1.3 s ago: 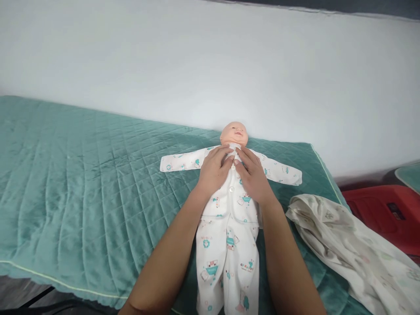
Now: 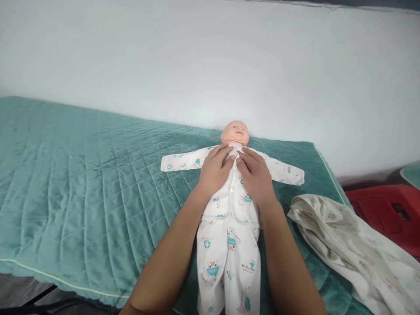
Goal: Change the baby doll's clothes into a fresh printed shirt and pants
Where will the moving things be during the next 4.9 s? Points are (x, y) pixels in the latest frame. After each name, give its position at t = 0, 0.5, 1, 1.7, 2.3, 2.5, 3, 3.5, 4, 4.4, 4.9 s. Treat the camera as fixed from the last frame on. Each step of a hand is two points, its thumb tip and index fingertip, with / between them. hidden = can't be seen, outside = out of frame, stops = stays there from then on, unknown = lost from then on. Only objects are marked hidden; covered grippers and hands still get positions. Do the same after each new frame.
left hand: (233, 156)/(236, 149) (234, 157)/(241, 154) (235, 160)/(246, 157) (233, 161)/(238, 163) (234, 169)/(239, 168) (234, 169)/(239, 168) (237, 170)/(239, 168) (239, 169)/(238, 168) (238, 170)/(235, 168) (234, 193)/(235, 192) (233, 195)/(231, 192)
right hand: (239, 160)/(235, 153) (239, 160)/(240, 150) (240, 160)/(236, 147) (251, 160)/(246, 158) (239, 171)/(244, 165) (238, 170)/(244, 165) (238, 170)/(244, 165) (240, 168)/(243, 165) (246, 167)/(247, 170) (249, 168)/(250, 170) (234, 192)/(237, 179)

